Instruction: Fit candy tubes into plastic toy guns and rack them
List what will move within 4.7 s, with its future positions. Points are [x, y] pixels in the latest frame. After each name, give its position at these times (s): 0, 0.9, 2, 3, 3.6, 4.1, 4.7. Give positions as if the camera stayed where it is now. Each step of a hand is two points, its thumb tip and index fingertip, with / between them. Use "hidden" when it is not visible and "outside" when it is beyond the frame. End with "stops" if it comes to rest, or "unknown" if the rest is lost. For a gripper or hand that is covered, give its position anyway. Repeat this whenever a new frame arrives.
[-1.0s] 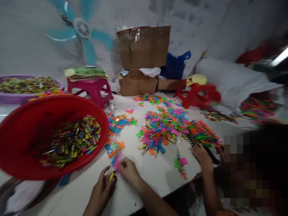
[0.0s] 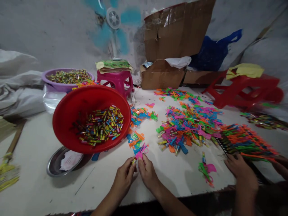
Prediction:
blue toy gun: [138, 150] [136, 164] [141, 161] [142, 152] hidden hidden hidden
left hand: [136, 163]/[138, 158] [116, 166]/[117, 162] [134, 160]/[135, 166] [135, 161]/[137, 159] [97, 142]/[95, 143] [101, 140]/[102, 143] [126, 162]/[126, 161]
right hand: [137, 158]/[137, 164] [144, 158]/[139, 159] [138, 162]/[137, 160] [139, 156]/[138, 162] [203, 130]/[228, 128] [188, 134]/[196, 125] [131, 153]/[126, 157]

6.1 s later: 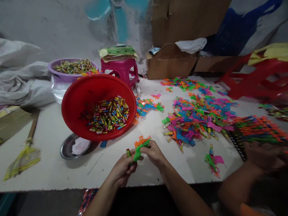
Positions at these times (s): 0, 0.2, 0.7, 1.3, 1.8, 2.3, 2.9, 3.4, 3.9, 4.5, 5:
green toy gun: [140, 151] [145, 145] [143, 147] [167, 119] hidden hidden hidden hidden hidden hidden hidden
orange toy gun: [141, 142] [141, 142] [141, 142] [148, 138] [153, 137] [138, 153] [146, 148] [144, 149] [187, 126] hidden hidden
handful of foil candy tubes: [129, 154] [127, 152] [129, 154] hidden hidden [128, 147] [134, 148] [135, 149] hidden hidden hidden
left hand: [139, 152]/[140, 153] [136, 149]/[136, 145] [138, 152]/[138, 149] [135, 145]/[135, 144] [128, 143]/[128, 142] [135, 146]/[134, 148] [138, 150]/[137, 147] [137, 151]/[139, 147] [110, 133]/[112, 131] [106, 133]/[102, 132] [129, 150]/[127, 150]
right hand: [142, 146]/[140, 144] [143, 139]/[145, 144] [139, 144]/[139, 149] [156, 120]/[155, 122] [154, 136]/[157, 140] [138, 148]/[140, 153] [145, 142]/[147, 147] [144, 145]/[146, 151] [187, 127]/[195, 126] [144, 148]/[140, 146] [137, 145]/[135, 144]

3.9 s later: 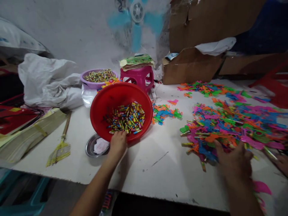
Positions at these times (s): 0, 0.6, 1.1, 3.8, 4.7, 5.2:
green toy gun: hidden hidden hidden hidden [172, 189] [147, 164]
handful of foil candy tubes: hidden hidden [144, 153] [128, 147] [149, 171] [131, 162]
left hand: [127, 137]/[129, 135] [123, 137]/[120, 135] [145, 157]/[142, 156] [135, 145]/[134, 143] [159, 175]/[155, 170] [140, 161]/[137, 162]
right hand: [212, 140]/[224, 140] [161, 157]/[157, 154] [154, 153]/[152, 152] [160, 121]/[157, 119] [172, 181]/[174, 182] [164, 159]/[157, 156]

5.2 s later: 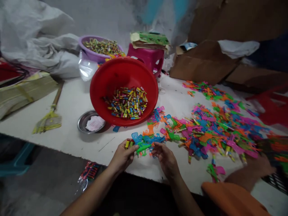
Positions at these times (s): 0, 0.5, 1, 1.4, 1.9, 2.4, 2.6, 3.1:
green toy gun: [144, 148] [164, 145] [162, 148] [161, 148] [154, 149] [160, 149] [190, 139] hidden
handful of foil candy tubes: [129, 144] [135, 149] [144, 154] [143, 154] [139, 155] [144, 154] [126, 142] [130, 143]
left hand: [139, 145]/[134, 144] [144, 149]/[144, 144] [150, 156]/[152, 145] [147, 155]/[152, 146] [142, 157]/[148, 146] [147, 154]/[151, 148] [135, 142]/[134, 138] [135, 144]/[135, 141]
right hand: [162, 146]/[155, 143] [158, 142]/[156, 146] [158, 143]/[156, 147] [155, 145]/[157, 153] [150, 144]/[152, 154] [156, 145]/[160, 155] [192, 137]/[188, 144] [145, 150]/[138, 147]

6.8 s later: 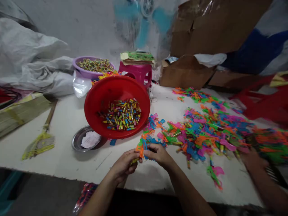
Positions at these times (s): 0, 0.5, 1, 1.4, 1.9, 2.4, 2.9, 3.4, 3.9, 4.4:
blue toy gun: [145, 146] [157, 150] [157, 150] [151, 154] [189, 144] [189, 157] stops
blue toy gun: [113, 142] [113, 142] [113, 142] [113, 142] [121, 142] [127, 155] [108, 144] stops
blue toy gun: hidden hidden hidden [162, 152] [162, 152] [162, 152] [154, 149] [157, 147] [155, 157] [157, 157]
handful of foil candy tubes: [135, 161] [143, 159] [146, 158] [145, 163] hidden hidden hidden hidden hidden hidden
left hand: [140, 151]/[141, 155] [148, 154]/[146, 150] [149, 153]/[151, 156] [150, 157]/[153, 158] [117, 146]/[116, 144] [123, 155]/[121, 153] [134, 152]/[134, 148] [147, 151]/[146, 148] [151, 155]/[150, 154] [150, 158]/[149, 154]
right hand: [145, 150]/[145, 153] [155, 145]/[153, 148] [155, 147]/[153, 151] [153, 149]/[150, 153] [190, 144]/[194, 141] [150, 155]/[147, 152] [153, 152]/[156, 144] [156, 152]/[157, 149] [154, 150]/[151, 153] [156, 150]/[153, 154]

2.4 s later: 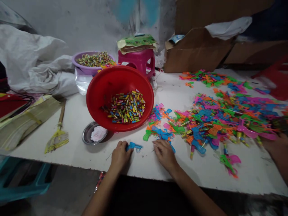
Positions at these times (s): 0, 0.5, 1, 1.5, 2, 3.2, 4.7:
blue toy gun: [134, 146] [114, 137] stops
blue toy gun: [167, 140] [160, 139] [162, 137] [160, 147] [162, 147] [205, 126] hidden
left hand: [130, 147]/[127, 144] [140, 143]/[139, 139] [152, 142]/[152, 139] [155, 145]/[155, 145] [155, 148]/[154, 145] [131, 118]/[128, 113] [138, 144]/[133, 139]
right hand: [156, 145]/[153, 142] [159, 142]/[162, 134] [162, 141]/[163, 139] [159, 140]/[156, 143] [161, 141]/[158, 144] [207, 128]/[219, 127] [147, 146]/[142, 141]

